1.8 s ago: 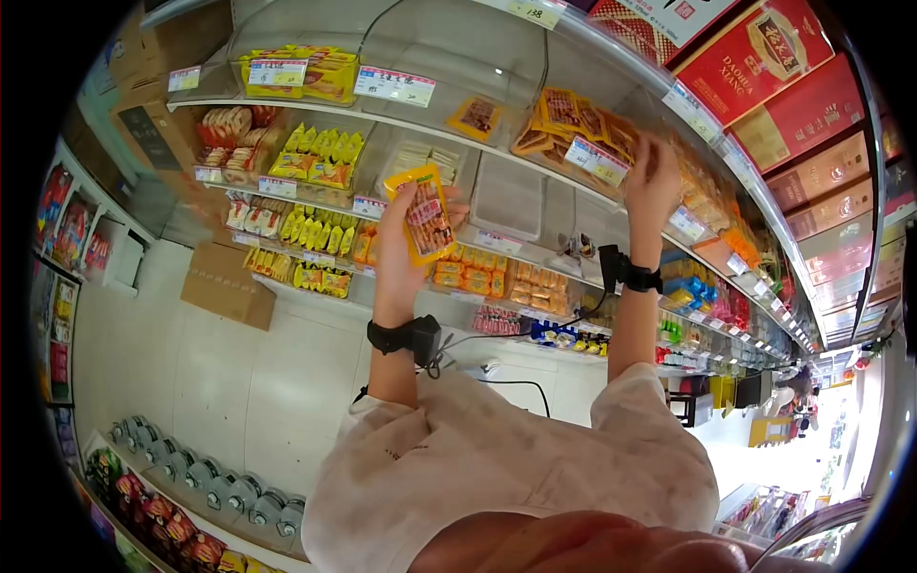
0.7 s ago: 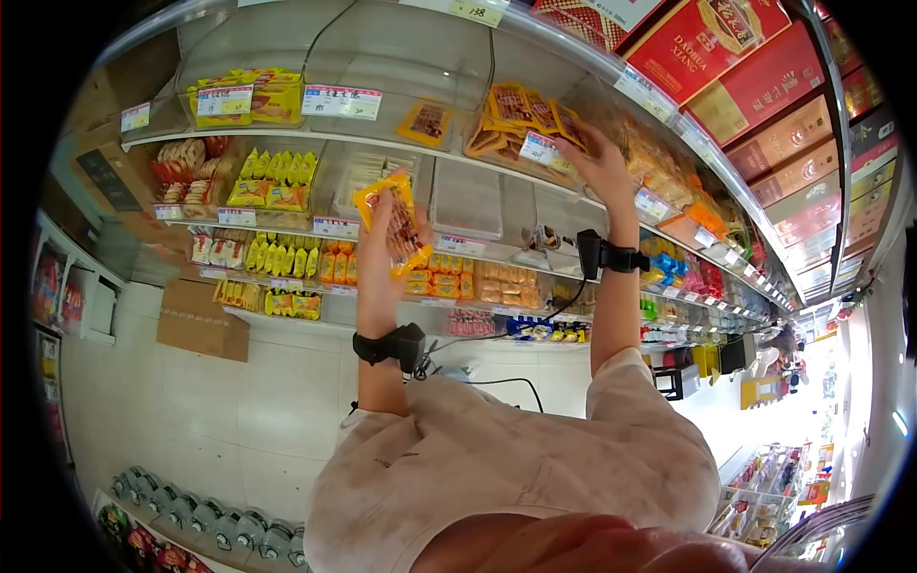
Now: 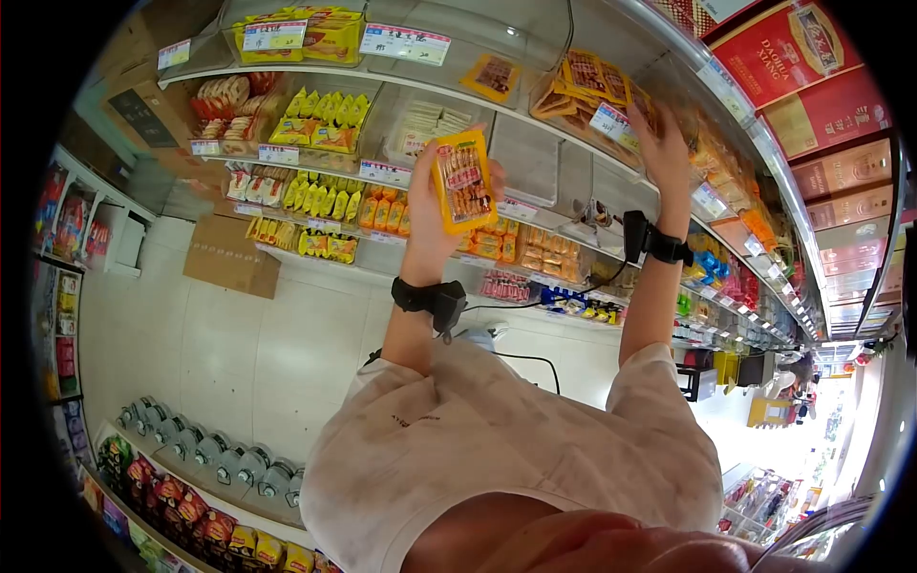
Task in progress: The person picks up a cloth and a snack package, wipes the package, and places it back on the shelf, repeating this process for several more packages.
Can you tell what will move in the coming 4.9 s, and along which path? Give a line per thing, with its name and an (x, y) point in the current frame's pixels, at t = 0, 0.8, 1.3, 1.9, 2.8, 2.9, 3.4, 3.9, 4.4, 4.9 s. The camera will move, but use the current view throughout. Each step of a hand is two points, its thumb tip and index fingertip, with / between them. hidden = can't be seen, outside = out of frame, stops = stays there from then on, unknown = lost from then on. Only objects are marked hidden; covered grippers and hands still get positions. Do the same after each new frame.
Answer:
stack of yellow snack packets: (463, 180) (445, 176) (448, 180) (450, 180) (449, 180) (449, 182) (441, 175) (444, 175) (448, 176) (457, 181)
yellow snack packet: (643, 107) (578, 105) (449, 179) (452, 181) (450, 180) (449, 184) hidden hidden hidden hidden
yellow snack packet: (583, 73) (583, 73) (583, 73) (591, 68) (546, 107) (483, 146) (445, 175) (449, 175) (453, 176) (461, 180)
yellow snack packet: (613, 85) (613, 85) (613, 85) (613, 85) (613, 85) (613, 85) (613, 85) (618, 84) (656, 80) (579, 157)
left hand: (430, 141)/(483, 128) (408, 145)/(449, 127) (452, 154)/(449, 133) (458, 157)/(461, 127) (414, 145)/(453, 136) (405, 144)/(449, 132) (435, 143)/(443, 128) (446, 146)/(452, 125) (440, 145)/(454, 124) (425, 143)/(462, 133)
right hand: (634, 110)/(650, 103) (575, 155)/(597, 122) (526, 177)/(537, 142) (566, 74)/(598, 53) (557, 143)/(563, 113) (499, 182)/(500, 154) (511, 162)/(510, 141) (599, 84)/(611, 74) (648, 86)/(662, 71) (617, 165)/(570, 138)

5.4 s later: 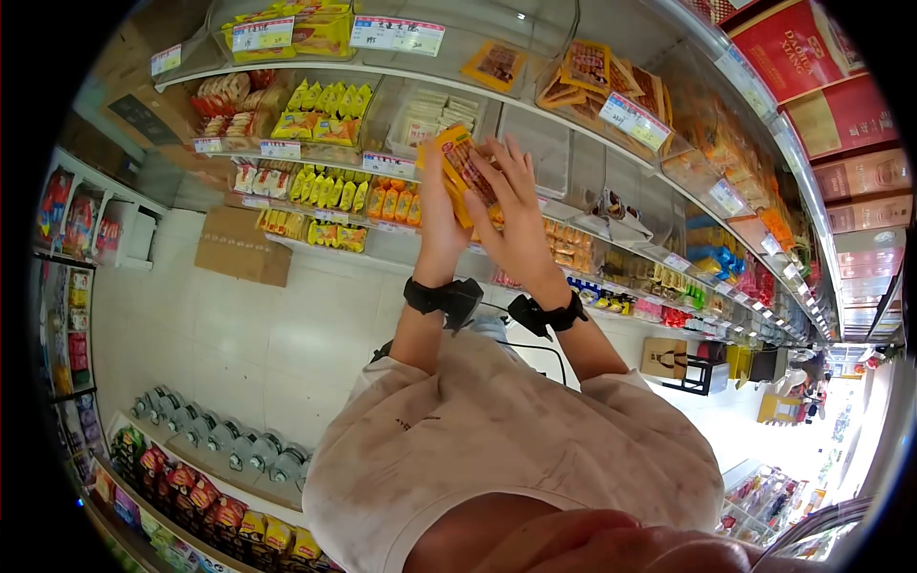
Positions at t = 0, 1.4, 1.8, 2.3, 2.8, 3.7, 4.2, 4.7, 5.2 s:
stack of yellow snack packets: (461, 178) (459, 179) (464, 178) (463, 176) (456, 174) (460, 180) (444, 177) (436, 177) (449, 173)
yellow snack packet: (586, 66) (618, 59) (600, 77) (470, 173) (459, 174) (465, 179) hidden hidden hidden
yellow snack packet: hidden hidden hidden hidden hidden (609, 77) (451, 171) (449, 173) (457, 174)
left hand: (429, 145)/(467, 130) (458, 138)/(474, 124) (453, 136)/(476, 129) (442, 141)/(466, 130) (463, 139)/(465, 136) (442, 141)/(467, 146) (397, 156)/(463, 141) (440, 150)/(427, 125) (459, 150)/(437, 116)
right hand: (469, 199)/(475, 156) (603, 61)/(624, 25) (605, 76)/(608, 49) (478, 178)/(468, 141) (625, 57)/(639, 51) (617, 107)/(623, 81) (467, 226)/(451, 183) (480, 218)/(477, 175) (657, 87)/(666, 82)

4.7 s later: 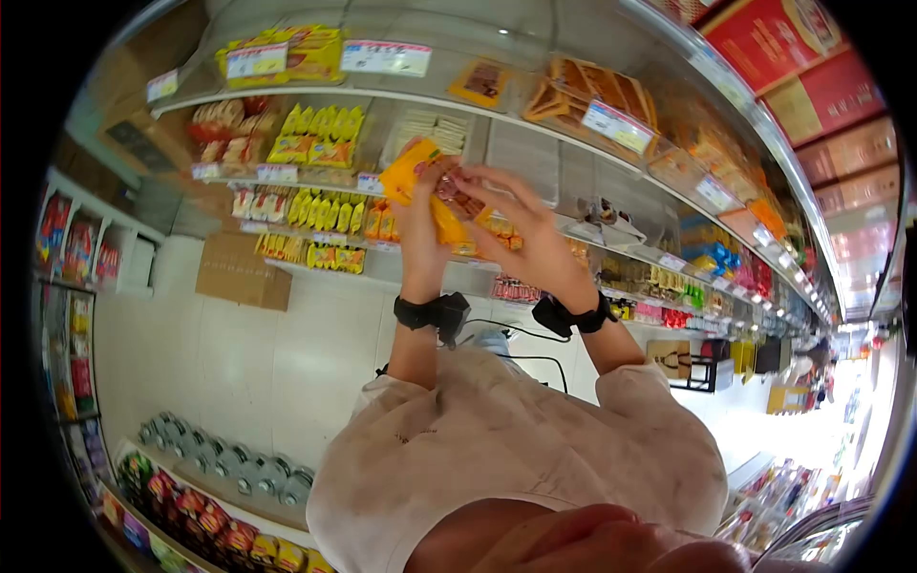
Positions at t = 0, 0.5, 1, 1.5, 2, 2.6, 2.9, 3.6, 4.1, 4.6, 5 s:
stack of yellow snack packets: (430, 193) (441, 189) (449, 191) (451, 190) (461, 194) (468, 191) (464, 189) (476, 203) stops
yellow snack packet: (441, 189) (449, 190) (456, 192) (457, 190) (469, 194) hidden hidden hidden hidden hidden hidden
yellow snack packet: hidden (646, 98) (640, 80) (615, 131) (569, 162) (490, 182) (472, 191) (483, 208) (478, 202) hidden hidden
yellow snack packet: hidden hidden hidden hidden hidden hidden hidden (618, 82) (565, 147) (515, 184) (506, 186)
left hand: (432, 167)/(418, 144) (450, 166)/(427, 135) (457, 168)/(442, 136) (456, 169)/(442, 135) (472, 174)/(457, 135) (473, 160)/(458, 137) (477, 169)/(454, 136) (493, 180)/(474, 145) (483, 177)/(463, 143) (474, 189)/(464, 153) (476, 184)/(464, 140)
right hand: (474, 229)/(468, 189) (636, 91)/(645, 85) (665, 89)/(667, 79) (653, 151)/(650, 137) (606, 178)/(602, 162) (515, 198)/(506, 174) (524, 196)/(517, 164) (600, 89)/(624, 68) (584, 172)/(575, 132) (544, 212)/(519, 170) (534, 212)/(515, 169)

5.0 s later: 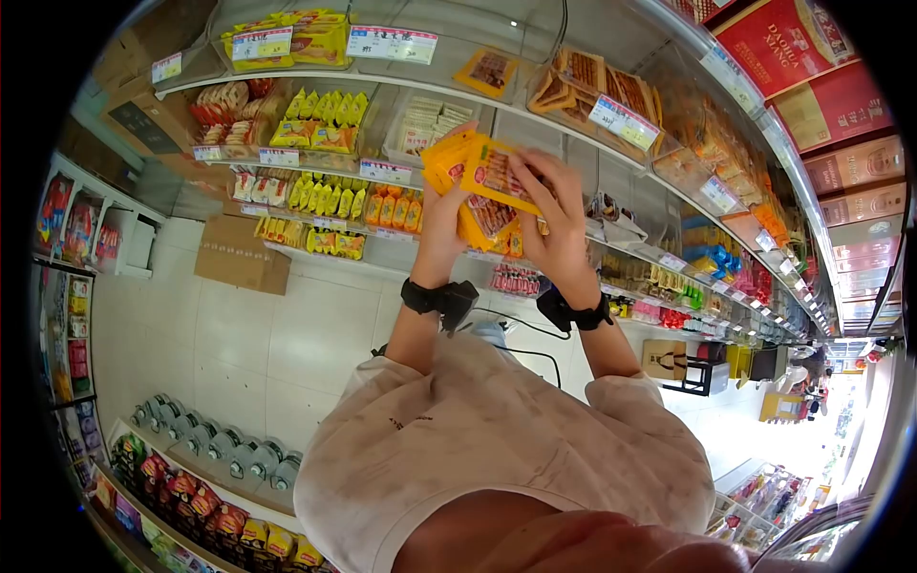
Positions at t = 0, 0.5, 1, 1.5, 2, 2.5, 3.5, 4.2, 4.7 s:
stack of yellow snack packets: (471, 192) (452, 176) (453, 176) (464, 177) (472, 181) (465, 175) (466, 179) (464, 183) (476, 182)
yellow snack packet: (509, 176) (461, 177) (459, 176) (471, 178) (481, 182) (475, 177) hidden hidden hidden
yellow snack packet: hidden hidden hidden (674, 88) (583, 141) (558, 137) (477, 180) (474, 182) hidden
yellow snack packet: hidden hidden hidden hidden hidden hidden hidden (625, 65) (557, 158)
left hand: (478, 173)/(468, 129) (453, 150)/(441, 125) (458, 154)/(439, 123) (475, 157)/(451, 122) (481, 160)/(463, 126) (473, 156)/(453, 123) (478, 159)/(458, 125) (471, 160)/(458, 128) (490, 172)/(469, 128)
right hand: (535, 203)/(518, 159) (469, 216)/(475, 165) (662, 98)/(669, 86) (692, 104)/(701, 90) (612, 158)/(613, 132) (589, 156)/(595, 130) (605, 66)/(611, 49) (655, 66)/(649, 57) (593, 161)/(614, 141)

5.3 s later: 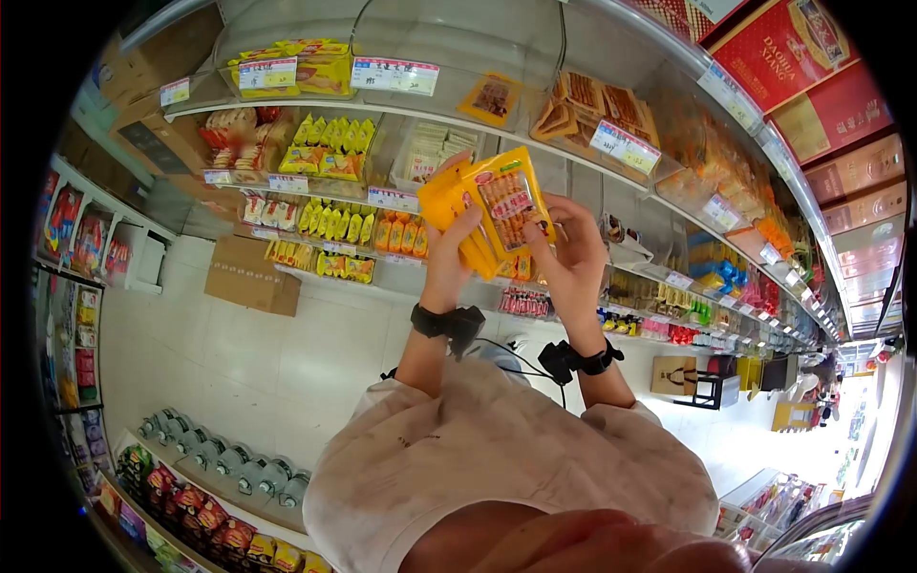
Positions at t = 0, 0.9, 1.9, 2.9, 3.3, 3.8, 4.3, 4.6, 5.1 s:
stack of yellow snack packets: (461, 215) (463, 218) (465, 200) (468, 215) (475, 218) (488, 218) (490, 211) (503, 210) (528, 212)
yellow snack packet: (509, 203) (502, 202) (468, 196) (470, 211) hidden hidden hidden hidden hidden
yellow snack packet: hidden hidden (628, 109) (529, 190) (516, 216) (520, 217) hidden hidden hidden
left hand: (474, 206)/(460, 163) (476, 209)/(461, 164) (475, 185)/(452, 165) (475, 205)/(463, 180) (481, 217)/(470, 182) (499, 216)/(489, 176) (457, 179)/(481, 167) (448, 178)/(485, 161) (518, 193)/(514, 172)
right hand: (528, 231)/(544, 198) (518, 236)/(532, 202) (623, 102)/(634, 94) (550, 228)/(537, 199) (539, 260)/(513, 231) (541, 261)/(520, 233) (481, 252)/(524, 184) (475, 252)/(536, 180) (511, 241)/(543, 197)

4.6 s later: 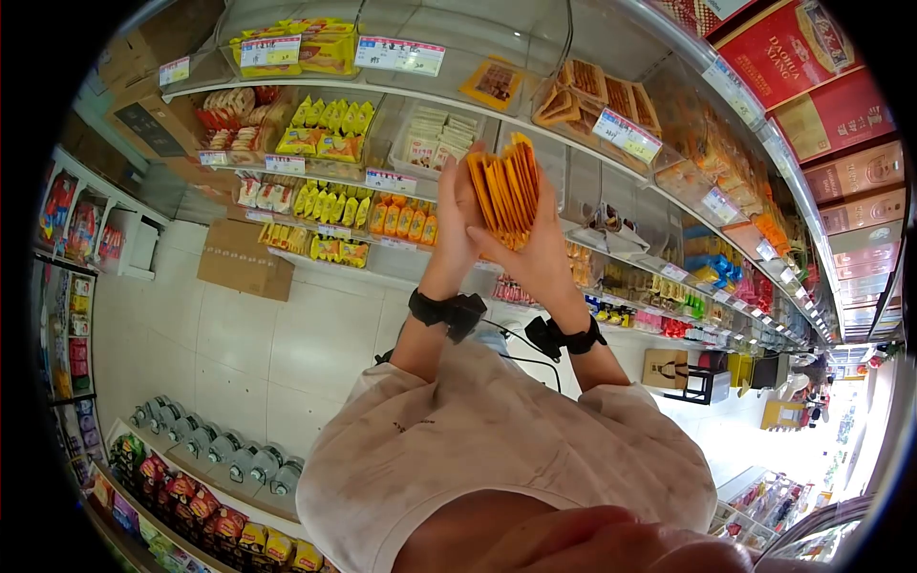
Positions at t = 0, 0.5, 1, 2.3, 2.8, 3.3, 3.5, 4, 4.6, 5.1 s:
stack of yellow snack packets: (504, 192) (528, 195) (506, 195) (494, 195) (527, 191) (543, 168) (537, 158) (544, 162) (528, 162) (528, 165)
left hand: (450, 158)/(487, 143) (520, 175)/(516, 155) (514, 179)/(520, 169) (497, 175)/(503, 165) (548, 208)/(533, 174) (553, 191)/(551, 147) (541, 179)/(544, 141) (539, 172)/(550, 141) (526, 165)/(526, 144) (526, 163)/(515, 153)
right hand: (475, 233)/(539, 163) (511, 223)/(544, 181) (509, 221)/(543, 176) (503, 245)/(526, 192) (507, 234)/(516, 192) (534, 188)/(554, 146) (521, 174)/(536, 139) (538, 176)/(541, 166) (539, 204)/(538, 203) (528, 211)/(534, 204)

